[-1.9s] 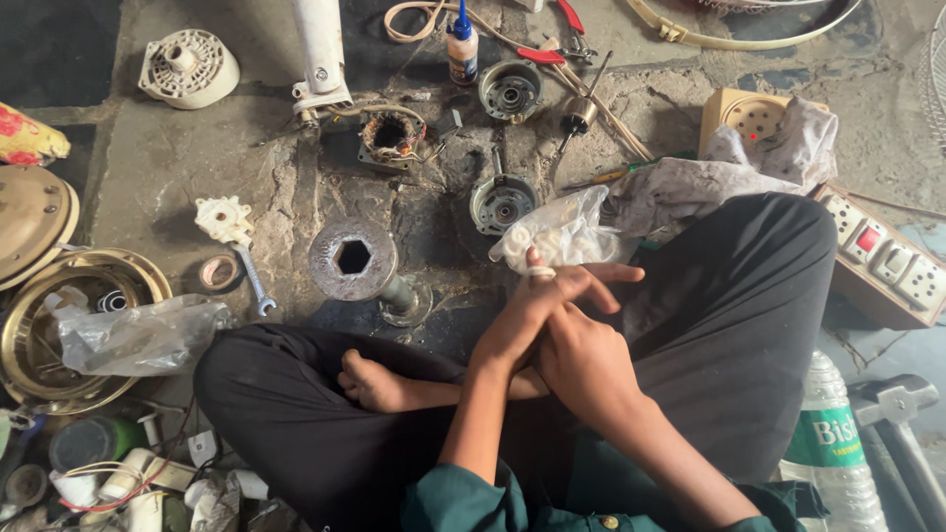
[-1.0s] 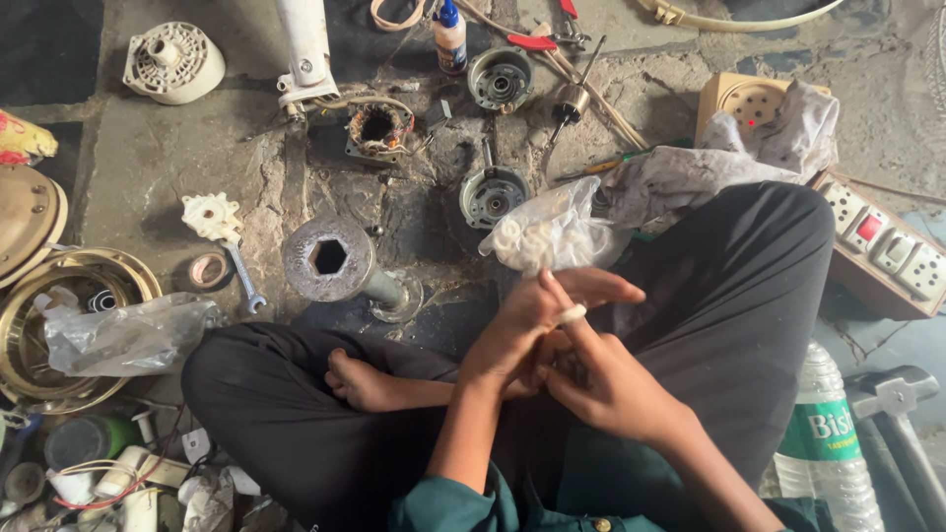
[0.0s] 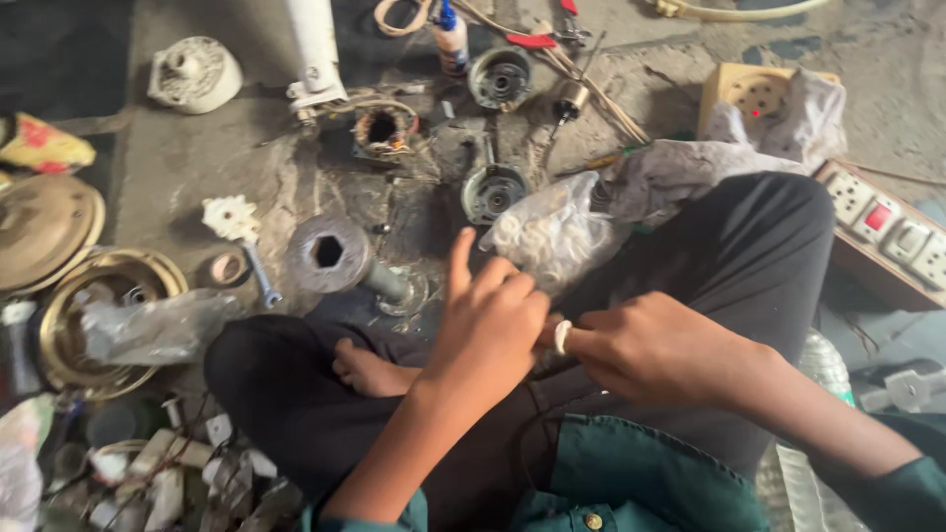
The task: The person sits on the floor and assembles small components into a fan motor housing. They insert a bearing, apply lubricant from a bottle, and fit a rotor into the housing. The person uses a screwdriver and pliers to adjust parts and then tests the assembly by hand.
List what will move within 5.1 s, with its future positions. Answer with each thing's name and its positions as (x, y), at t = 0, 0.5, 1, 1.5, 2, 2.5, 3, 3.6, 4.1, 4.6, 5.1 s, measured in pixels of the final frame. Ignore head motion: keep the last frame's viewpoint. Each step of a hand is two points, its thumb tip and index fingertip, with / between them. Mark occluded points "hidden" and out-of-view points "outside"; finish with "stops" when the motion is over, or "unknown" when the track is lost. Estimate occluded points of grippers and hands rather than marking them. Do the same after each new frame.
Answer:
white felt ring: (562, 337) (556, 324) (596, 336) (660, 357) (611, 361) (561, 365) (510, 369) (514, 320) (531, 295) (553, 263) (579, 268)
left hand: (540, 330)/(532, 318) (549, 306)/(554, 297) (592, 386)/(611, 288) (588, 384)/(582, 378) (636, 447)/(636, 444) (654, 459)/(666, 390) (557, 354)/(546, 338) (474, 324)/(472, 313) (508, 315)/(511, 304) (550, 282)/(542, 269) (569, 290)/(565, 273)
right hand: (592, 365)/(565, 341) (569, 362)/(584, 352) (602, 421)/(578, 379) (726, 493)/(593, 390) outside/(624, 472) (706, 524)/(608, 436) (663, 383)/(594, 325) (587, 275)/(579, 269) (847, 308)/(876, 266) (567, 262)/(570, 240) (583, 281)/(592, 254)

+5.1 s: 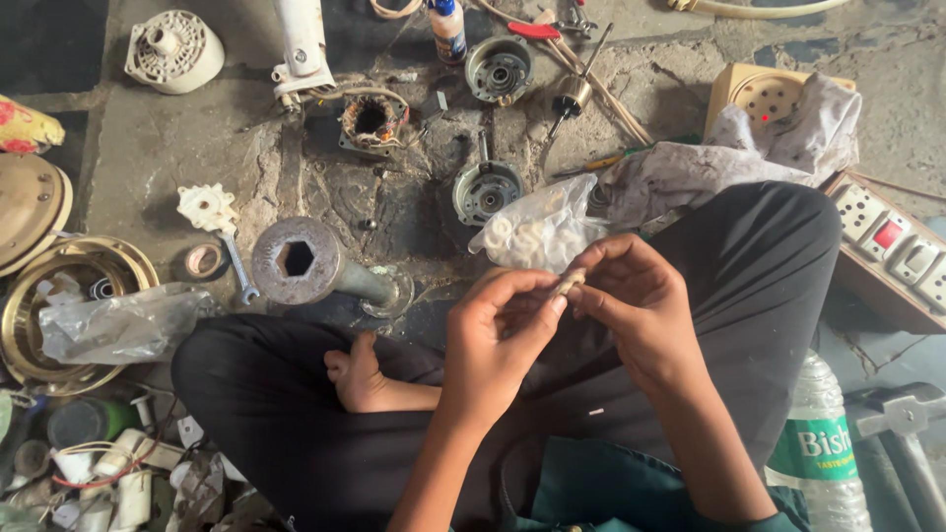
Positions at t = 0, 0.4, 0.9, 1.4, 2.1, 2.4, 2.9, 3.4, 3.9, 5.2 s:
white felt ring: (571, 281) (571, 286) (569, 283) (552, 283) (546, 269) (546, 270) (542, 280) (550, 284) (550, 270) (574, 252)
left hand: (559, 305)/(556, 286) (564, 301)/(546, 293) (554, 305)/(540, 268) (563, 298)/(538, 270) (538, 281)/(523, 255) (544, 285)/(521, 269) (541, 291)/(513, 283) (545, 293)/(524, 283) (544, 280)/(527, 265) (524, 276)/(509, 272)
right hand: (575, 294)/(585, 265) (574, 295)/(591, 258) (584, 277)/(586, 256) (567, 279)/(576, 252) (557, 287)/(575, 243) (558, 285)/(579, 240) (558, 291)/(578, 244) (562, 287)/(591, 259) (561, 279)/(585, 251) (583, 266)/(584, 250)

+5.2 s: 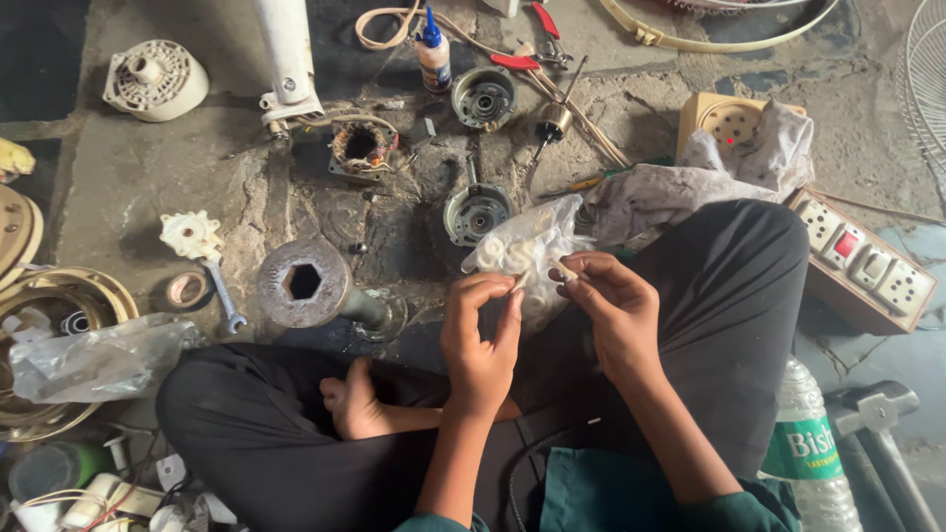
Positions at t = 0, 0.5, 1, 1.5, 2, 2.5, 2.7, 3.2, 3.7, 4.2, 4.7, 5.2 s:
white felt ring: (563, 270) (579, 257) (767, 315) (767, 311) (767, 311) (767, 311) (767, 311) (767, 311) (775, 304) (783, 297) (689, 295) (520, 214)
white felt ring: (519, 282) (515, 282) (527, 301) (536, 217) (534, 216) (533, 216) hidden hidden hidden hidden hidden hidden
clear plastic bag of white rings: (529, 247) (529, 247) (529, 247) (529, 247) (550, 271) (533, 286) (535, 279) (522, 262) (613, 126) (619, 75) stops
left hand: (518, 295)/(504, 291) (517, 295)/(495, 289) (513, 298)/(490, 280) (540, 217)/(534, 212) (531, 208)/(534, 197) (533, 220)/(535, 203) (535, 215)/(537, 189) (529, 207)/(530, 172) (438, 169)/(444, 154) (420, 191)/(412, 187) (442, 212)/(440, 211) (512, 226)/(515, 224)
right hand: (572, 283)/(572, 268) (582, 278)/(588, 260) (784, 307)/(789, 292) (581, 240)/(585, 227) (570, 223)/(566, 215) (550, 239)/(546, 219) (550, 244)/(560, 194) (541, 261)/(563, 173) (694, 61)/(737, 20) (743, 296)/(762, 264) (704, 293)/(709, 261) (536, 222)/(543, 196)

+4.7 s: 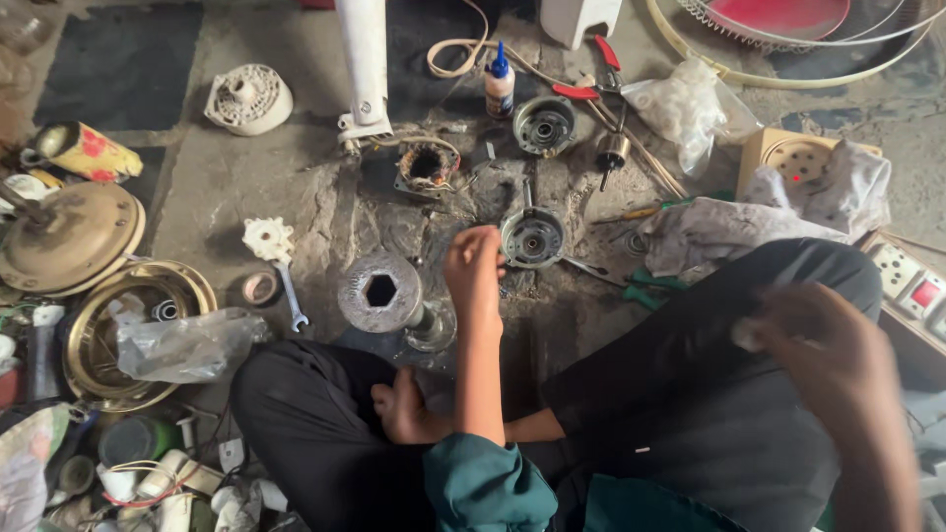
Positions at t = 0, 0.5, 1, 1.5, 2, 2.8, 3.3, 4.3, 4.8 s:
white felt ring: (748, 335) (577, 242) hidden hidden hidden hidden hidden hidden hidden
left hand: (496, 233)/(493, 232) (565, 251)/(568, 250) (495, 241)/(490, 246) (531, 265)/(506, 251) (533, 260)/(506, 244) (527, 253)/(521, 248) (536, 263)/(534, 252) (519, 271)/(517, 251) (521, 253)/(514, 243)
right hand: (762, 333)/(768, 301) (588, 249)/(597, 224) (550, 244)/(557, 207) (555, 253)/(542, 225) (551, 255)/(543, 224) (551, 258)/(540, 227) (553, 257)/(542, 242) (555, 263)/(532, 249) (548, 256)/(538, 248)

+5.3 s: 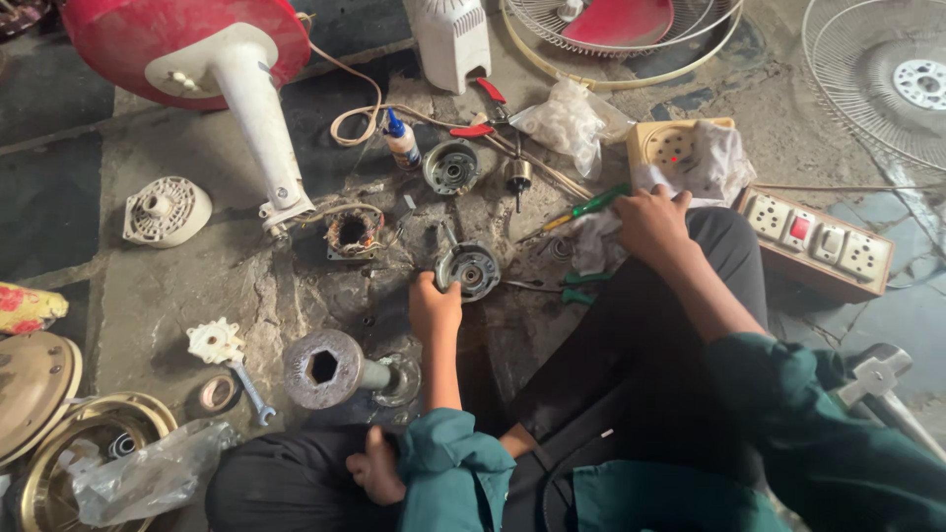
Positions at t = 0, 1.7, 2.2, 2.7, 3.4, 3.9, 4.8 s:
round metal motor housing with arm: (469, 273) (449, 321) (471, 309) (475, 279) (461, 286) (489, 283) (516, 292)
oil bottle with blue nozzle: (401, 143) (401, 143) (401, 143) (401, 143) (412, 118) (520, 219) (535, 223)
stained white rag: (658, 192) (671, 137) stops
left hand: (454, 283)/(433, 275) (421, 320)/(416, 309) (442, 306)/(445, 295) (437, 281)/(437, 269) (422, 288)/(434, 272) (450, 277)/(456, 264) (474, 275)/(491, 265)

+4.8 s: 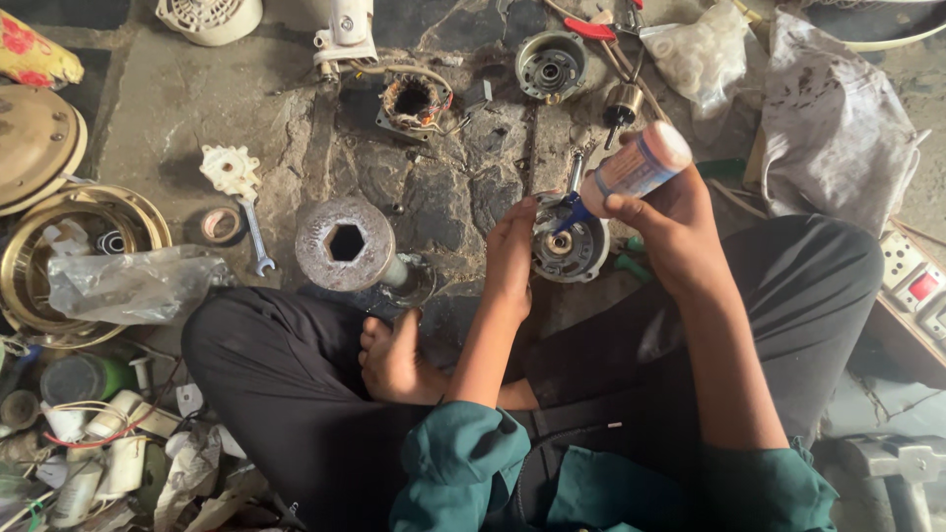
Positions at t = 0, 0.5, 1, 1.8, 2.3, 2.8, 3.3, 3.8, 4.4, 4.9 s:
right hand: (608, 202)/(634, 135) (602, 210)/(628, 150) (595, 211)/(624, 153) (596, 211)/(627, 157) (597, 198)/(629, 150) (608, 193)/(643, 145) (609, 201)/(643, 149) (599, 208)/(630, 157) (606, 204)/(639, 153) (610, 195)/(646, 146)

